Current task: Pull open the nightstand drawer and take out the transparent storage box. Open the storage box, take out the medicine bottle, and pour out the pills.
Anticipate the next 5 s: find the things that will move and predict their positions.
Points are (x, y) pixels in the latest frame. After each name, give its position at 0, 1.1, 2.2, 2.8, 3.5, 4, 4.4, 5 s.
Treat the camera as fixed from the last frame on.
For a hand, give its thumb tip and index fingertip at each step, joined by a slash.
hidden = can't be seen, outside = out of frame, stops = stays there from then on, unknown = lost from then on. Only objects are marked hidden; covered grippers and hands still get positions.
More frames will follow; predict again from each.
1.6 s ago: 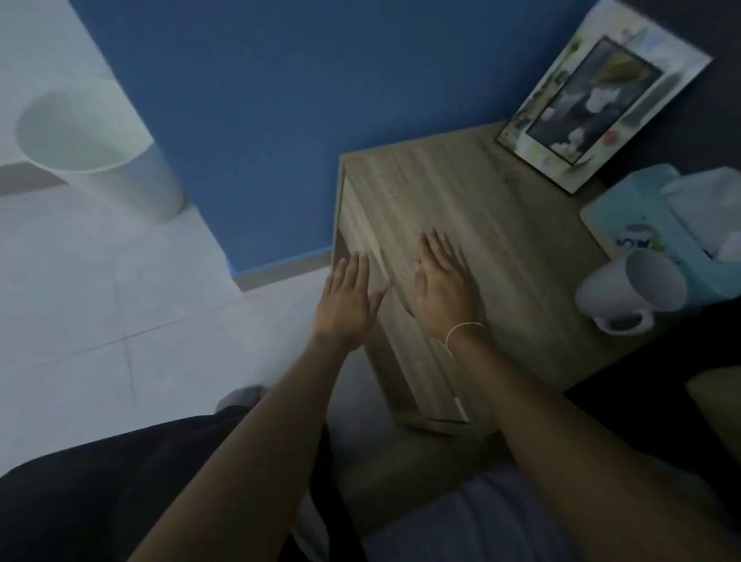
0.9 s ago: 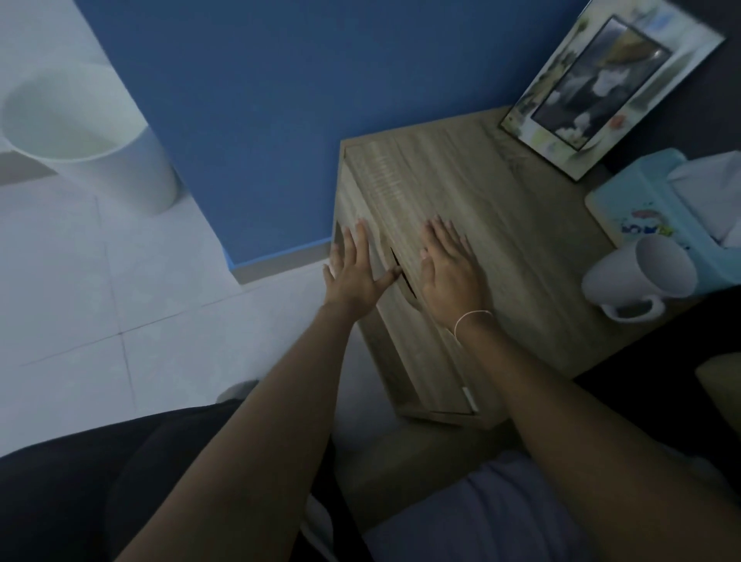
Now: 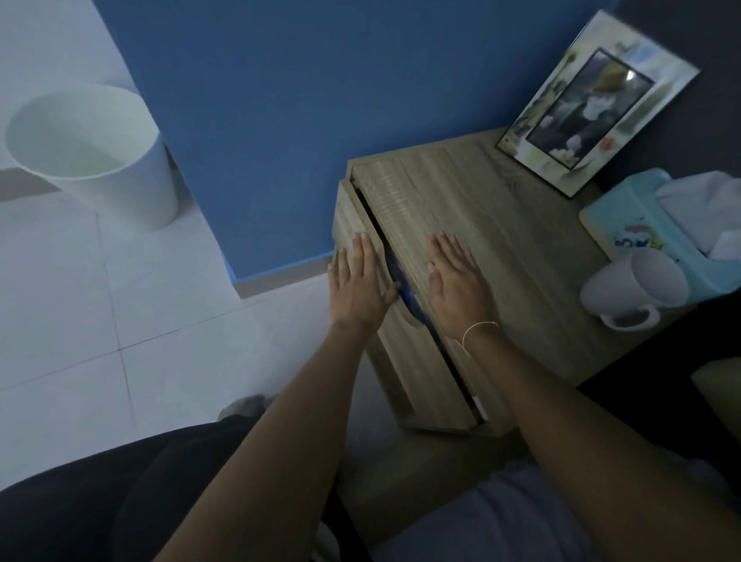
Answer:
wooden nightstand drawer: (401, 324) (375, 338) (355, 346) (352, 339) stops
transparent storage box with blue handle: (410, 301) (410, 301) (410, 301) (341, 336) (343, 308) (394, 225) (469, 229) (493, 214)
left hand: (399, 279)/(362, 234) (338, 264)/(318, 230) (271, 290)/(253, 254) (338, 269)/(319, 241) (350, 242)/(320, 247) (366, 139)/(328, 135) (423, 174)/(397, 160) (450, 219)/(447, 170)
right hand: (434, 264)/(434, 237) (432, 266)/(436, 240) (426, 273)/(438, 243) (315, 378)/(358, 317) (322, 387)/(364, 298) (388, 322)/(432, 202) (492, 298)/(503, 192) (504, 248)/(533, 208)

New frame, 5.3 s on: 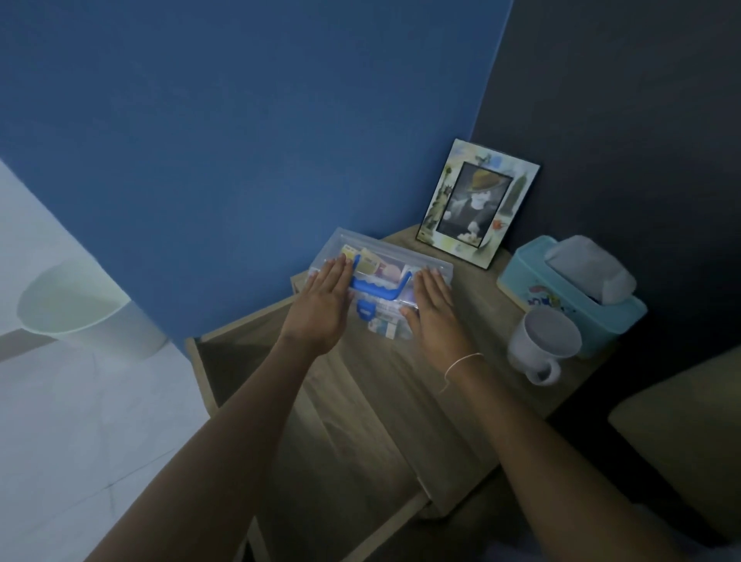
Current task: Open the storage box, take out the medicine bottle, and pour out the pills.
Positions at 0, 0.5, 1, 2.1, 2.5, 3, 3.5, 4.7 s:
transparent storage box with blue handle: (380, 284) (380, 267) (378, 267) (376, 269) (376, 269) (383, 265) (388, 264) (381, 269)
left hand: (348, 290)/(345, 258) (352, 273)/(345, 242) (350, 286)/(349, 289) (364, 278)/(360, 288) (340, 284)/(322, 273) (326, 220)/(312, 202) (347, 220)/(339, 189) (395, 261)/(390, 259)
right hand: (404, 304)/(420, 270) (401, 290)/(431, 247) (411, 321)/(427, 302) (412, 325)/(428, 305) (417, 328)/(439, 298) (446, 257)/(462, 236) (457, 211)/(473, 186) (412, 348)/(430, 325)

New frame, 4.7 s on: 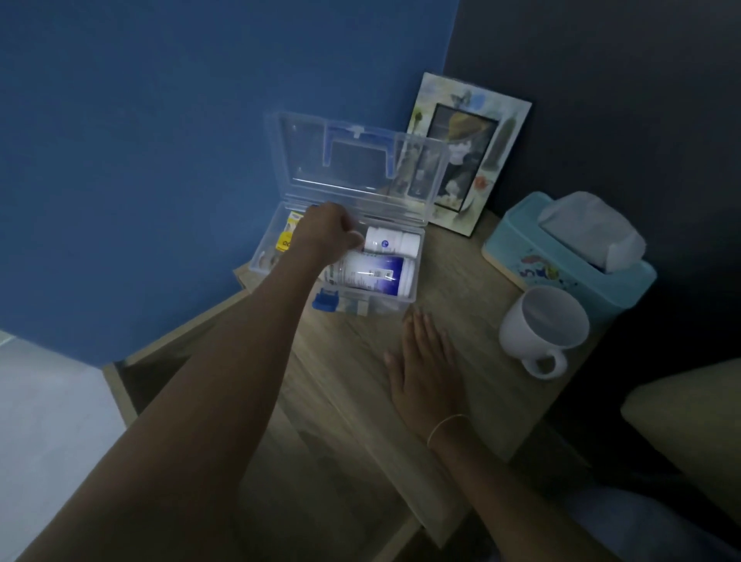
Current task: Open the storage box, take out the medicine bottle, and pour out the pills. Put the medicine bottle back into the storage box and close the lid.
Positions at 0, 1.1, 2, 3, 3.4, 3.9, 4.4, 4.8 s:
small clear pill jar: hidden (360, 432) (379, 419) (405, 415) (413, 419) (427, 433) (436, 446) (436, 444)
round pink jar cap: (355, 239) (359, 421) (379, 403) (404, 393) (376, 380) (380, 411) (392, 420) (395, 424)
left hand: (360, 241)/(354, 240) (369, 443)/(362, 414) (399, 427)/(372, 398) (410, 412)/(405, 383) (385, 394)/(375, 371) (387, 432)/(383, 397) (399, 439)/(392, 419) (380, 460)/(400, 424)
right hand: (390, 350)/(409, 316) (375, 417)/(359, 418) (394, 432)/(363, 416) (415, 423)/(391, 412) (411, 436)/(406, 394) (414, 443)/(424, 421) (425, 459)/(434, 439) (422, 460)/(434, 427)

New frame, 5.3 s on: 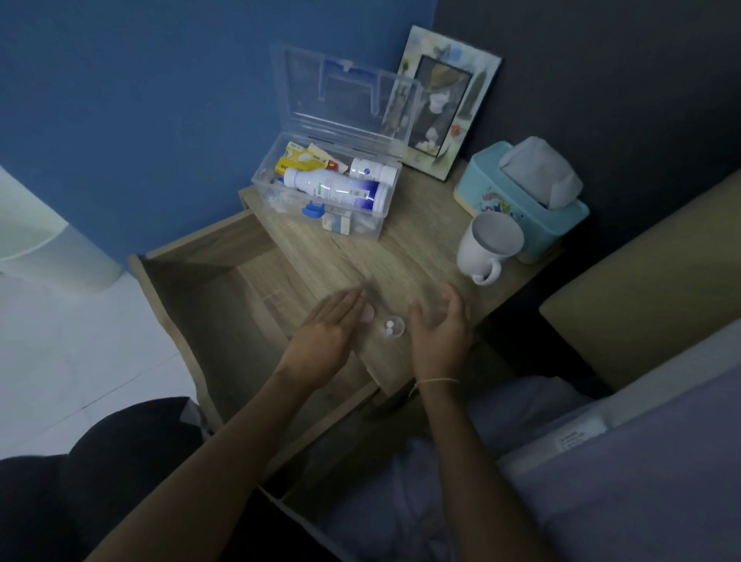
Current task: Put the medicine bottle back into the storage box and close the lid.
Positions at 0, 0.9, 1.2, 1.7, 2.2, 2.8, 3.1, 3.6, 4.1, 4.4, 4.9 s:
white mug: (490, 246) (489, 243) (446, 245) (425, 272) (425, 275) (418, 285) stops
left hand: (357, 325)/(364, 293) (364, 272)/(360, 247) (357, 274)/(354, 251) (344, 291)/(341, 265) (340, 289)/(339, 259) (284, 94)/(276, 48) (295, 86)/(294, 40) (279, 173)/(271, 126) (278, 200)/(275, 154) (282, 199)/(282, 154) (281, 212)/(282, 162)
right hand: (409, 300)/(441, 283) (486, 259)/(483, 270) (446, 263)/(445, 272) (427, 296)/(428, 308) (436, 292)/(460, 286) (376, 91)/(404, 52) (385, 96)/(400, 71) (369, 159)/(373, 126) (371, 216)/(365, 185) (368, 207)/(363, 177) (371, 208)/(364, 178)

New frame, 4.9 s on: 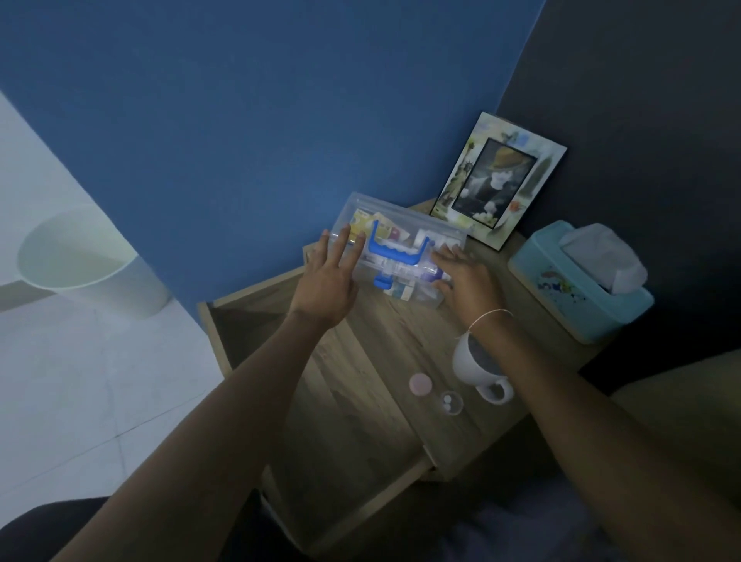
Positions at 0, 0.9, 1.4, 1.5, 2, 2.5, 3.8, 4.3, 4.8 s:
left hand: (351, 278)/(358, 232) (386, 269)/(365, 233) (385, 267)/(361, 235) (387, 267)/(361, 236) (387, 273)/(366, 235) (383, 278)/(365, 234) (383, 287)/(361, 250) (384, 279)/(363, 226) (388, 258)/(330, 213)
right hand: (437, 282)/(432, 252) (434, 278)/(432, 249) (434, 277)/(432, 248) (435, 276)/(432, 248) (436, 277)/(432, 249) (434, 279)/(433, 252) (436, 279)/(432, 252) (432, 278)/(431, 254) (430, 239)/(466, 229)

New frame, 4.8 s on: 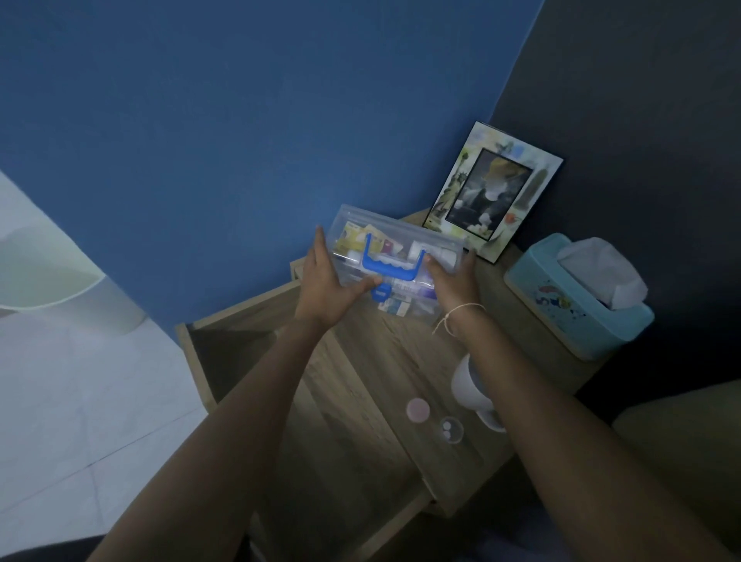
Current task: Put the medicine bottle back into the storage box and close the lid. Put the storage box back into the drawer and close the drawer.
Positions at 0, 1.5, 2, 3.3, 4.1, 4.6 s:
wooden nightstand drawer: (315, 426) (315, 426) (315, 426) (311, 430) (331, 422) (355, 398)
transparent storage box with blue handle: (394, 261) (286, 403) (296, 401) (331, 381) stops
left hand: (382, 277)/(320, 229) (267, 355)/(245, 336) (282, 368)/(265, 337) (222, 379)/(191, 351) (275, 351)/(244, 325) (300, 331)/(298, 309)
right hand: (426, 256)/(462, 244) (287, 442)/(342, 417) (297, 448)/(350, 424) (344, 331)/(348, 301) (347, 325)/(353, 296) (346, 324)/(353, 295)

